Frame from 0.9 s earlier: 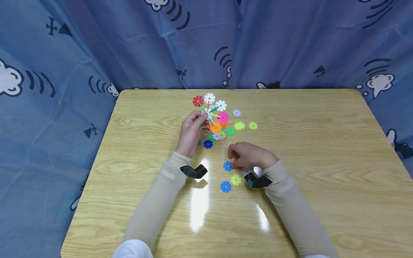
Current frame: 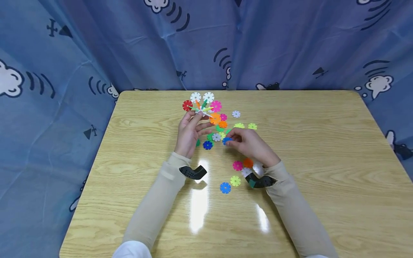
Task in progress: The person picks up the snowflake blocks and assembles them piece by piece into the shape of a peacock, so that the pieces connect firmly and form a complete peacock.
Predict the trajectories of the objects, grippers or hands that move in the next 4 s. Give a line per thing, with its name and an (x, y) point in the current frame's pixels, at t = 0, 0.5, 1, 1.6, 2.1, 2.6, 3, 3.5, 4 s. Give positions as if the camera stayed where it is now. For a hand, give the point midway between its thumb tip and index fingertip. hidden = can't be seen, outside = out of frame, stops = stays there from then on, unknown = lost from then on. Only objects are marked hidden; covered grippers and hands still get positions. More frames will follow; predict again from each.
multicolored snowflake block assembly: (203, 109) (207, 110) (209, 112) (204, 115) (203, 115) (209, 115) (208, 114) stops
blue snowflake block: (227, 140) (231, 123) (231, 125) (223, 128) (219, 131) (231, 124) (232, 122) (227, 120) (227, 120)
left hand: (208, 114) (212, 116) (214, 117) (210, 119) (210, 118) (216, 123) (216, 122) (212, 120) (212, 120)
right hand: (233, 142) (238, 125) (238, 126) (231, 131) (226, 134) (237, 124) (240, 121) (243, 135) (241, 141)

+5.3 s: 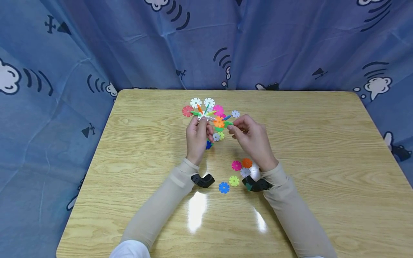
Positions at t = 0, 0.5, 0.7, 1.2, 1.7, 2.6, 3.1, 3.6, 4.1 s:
blue snowflake block: (227, 118) (228, 121) (228, 119) (228, 115) (225, 113) (222, 112) (225, 114) (228, 114) (219, 131)
green snowflake block: (228, 124) (228, 126) (229, 124) (230, 121) (226, 120) (225, 118) (228, 121) (231, 121) (215, 138)
pink snowflake block: (236, 166) (236, 166) (236, 166) (236, 166) (236, 166) (231, 146) (228, 125) (227, 125) (236, 122)
left hand: (214, 121) (215, 122) (215, 122) (216, 121) (212, 119) (210, 118) (214, 120) (215, 121) (206, 124)
right hand: (238, 127) (238, 127) (238, 126) (238, 123) (237, 156) (237, 149) (233, 129) (233, 128) (242, 123)

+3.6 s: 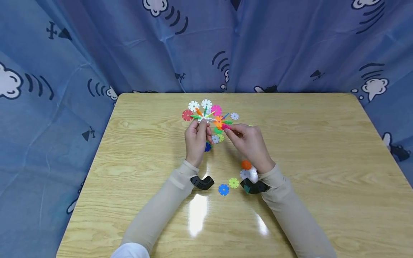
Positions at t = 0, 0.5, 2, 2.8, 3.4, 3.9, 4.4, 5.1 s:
multicolored snowflake block assembly: (204, 115) (202, 120) (208, 125) (211, 127) (212, 125) (211, 123) (204, 118) (203, 118)
blue snowflake block: (226, 116) (218, 133) (213, 142) (215, 144) (217, 142) (218, 139) (213, 132) (214, 130)
green snowflake block: (228, 123) (213, 140) (206, 147) (210, 149) (211, 146) (213, 144) (210, 138) (210, 137)
pink snowflake block: (225, 127) (234, 123) (224, 131) (224, 130) (226, 126) (227, 125) (219, 118) (219, 116)
orange snowflake block: (247, 165) (247, 165) (247, 165) (247, 165) (247, 165) (247, 165) (247, 165) (241, 150)
left hand: (214, 123) (205, 126) (207, 126) (211, 129) (211, 126) (210, 125) (203, 122) (204, 122)
right hand: (231, 130) (240, 124) (231, 132) (232, 131) (233, 126) (235, 125) (241, 152) (246, 150)

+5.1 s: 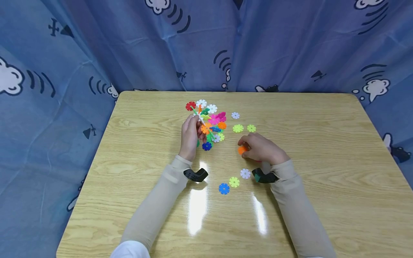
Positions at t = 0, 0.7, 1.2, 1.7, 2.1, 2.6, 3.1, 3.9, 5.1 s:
multicolored snowflake block assembly: (205, 117) (209, 118) (213, 120) (217, 123) (217, 125) (216, 121) (213, 117) (211, 118) (207, 116)
blue snowflake block: (216, 130) (221, 131) (225, 134) (229, 137) (229, 139) (226, 138) (227, 132) (229, 129) (223, 123)
green snowflake block: (212, 136) (217, 138) (221, 139) (225, 142) (224, 144) (221, 144) (225, 136) (227, 136) (222, 130)
pink snowflake block: (221, 115) (226, 117) (230, 119) (233, 120) (234, 121) (232, 119) (230, 113) (228, 113) (222, 110)
orange snowflake block: (243, 149) (235, 125) (233, 126) (235, 125) (236, 126) (234, 124) (233, 119) (231, 119) (226, 115)
left hand: (206, 121) (211, 122) (215, 124) (219, 128) (219, 128) (216, 125) (215, 123) (215, 124) (208, 123)
right hand: (247, 150) (240, 130) (238, 130) (241, 130) (242, 130) (239, 129) (234, 131) (230, 131) (261, 152)

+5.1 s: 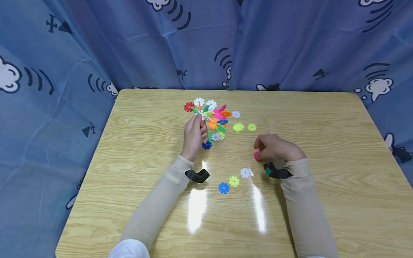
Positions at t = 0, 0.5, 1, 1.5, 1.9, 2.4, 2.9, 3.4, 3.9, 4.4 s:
multicolored snowflake block assembly: (207, 115) (210, 115) (211, 115) (214, 116) (215, 118) (215, 118) (215, 117) (215, 118) (216, 117) (207, 115)
blue snowflake block: (223, 122) (226, 125) (227, 127) (230, 130) (231, 130) (231, 131) (231, 131) (229, 132) (230, 132) (221, 124)
green snowflake block: (222, 129) (224, 132) (225, 133) (228, 135) (229, 136) (229, 137) (228, 138) (226, 139) (227, 137) (218, 132)
pink snowflake block: (223, 108) (226, 111) (228, 111) (231, 113) (232, 112) (231, 112) (232, 111) (231, 112) (233, 113) (224, 109)
orange snowflake block: (226, 114) (230, 117) (230, 117) (233, 120) (234, 119) (235, 118) (235, 118) (234, 119) (234, 120) (227, 114)
pink snowflake block: (257, 156) (250, 144) (238, 124) (233, 125) (234, 124) (232, 124) (232, 124) (229, 124) (228, 124) (221, 119)
left hand: (208, 121) (211, 122) (212, 123) (216, 125) (217, 126) (218, 126) (217, 125) (217, 125) (218, 124) (206, 120)
right hand: (262, 152) (256, 144) (243, 125) (241, 127) (241, 126) (238, 124) (238, 124) (236, 124) (235, 125) (243, 125)

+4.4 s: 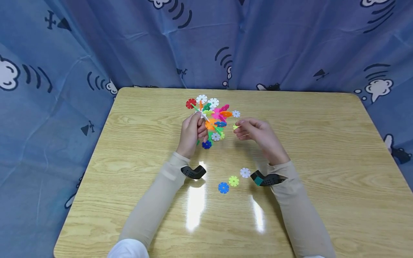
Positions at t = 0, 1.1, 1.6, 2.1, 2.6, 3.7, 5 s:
multicolored snowflake block assembly: (208, 114) (214, 123) (214, 126) (213, 124) (212, 124) (215, 126) (218, 130)
blue snowflake block: (221, 124) (216, 139) (216, 142) (215, 142) (214, 141) (217, 143) (220, 148)
green snowflake block: (219, 131) (211, 144) (210, 147) (209, 146) (208, 145) (211, 148) (214, 152)
pink snowflake block: (225, 108) (229, 126) (230, 130) (228, 129) (227, 129) (229, 131) (233, 137)
orange snowflake block: (227, 114) (228, 132) (228, 137) (226, 136) (225, 134) (227, 137) (230, 142)
pink snowflake block: (222, 118) (221, 135) (221, 140) (220, 139) (219, 138) (221, 141) (224, 144)
white snowflake block: (216, 137) (223, 149) (224, 150) (225, 150) (229, 149) (232, 124) (235, 127)
left hand: (207, 120) (210, 124) (211, 125) (209, 125) (208, 124) (211, 126) (215, 130)
right hand: (243, 124) (229, 150) (229, 152) (230, 152) (236, 153) (239, 126) (241, 131)

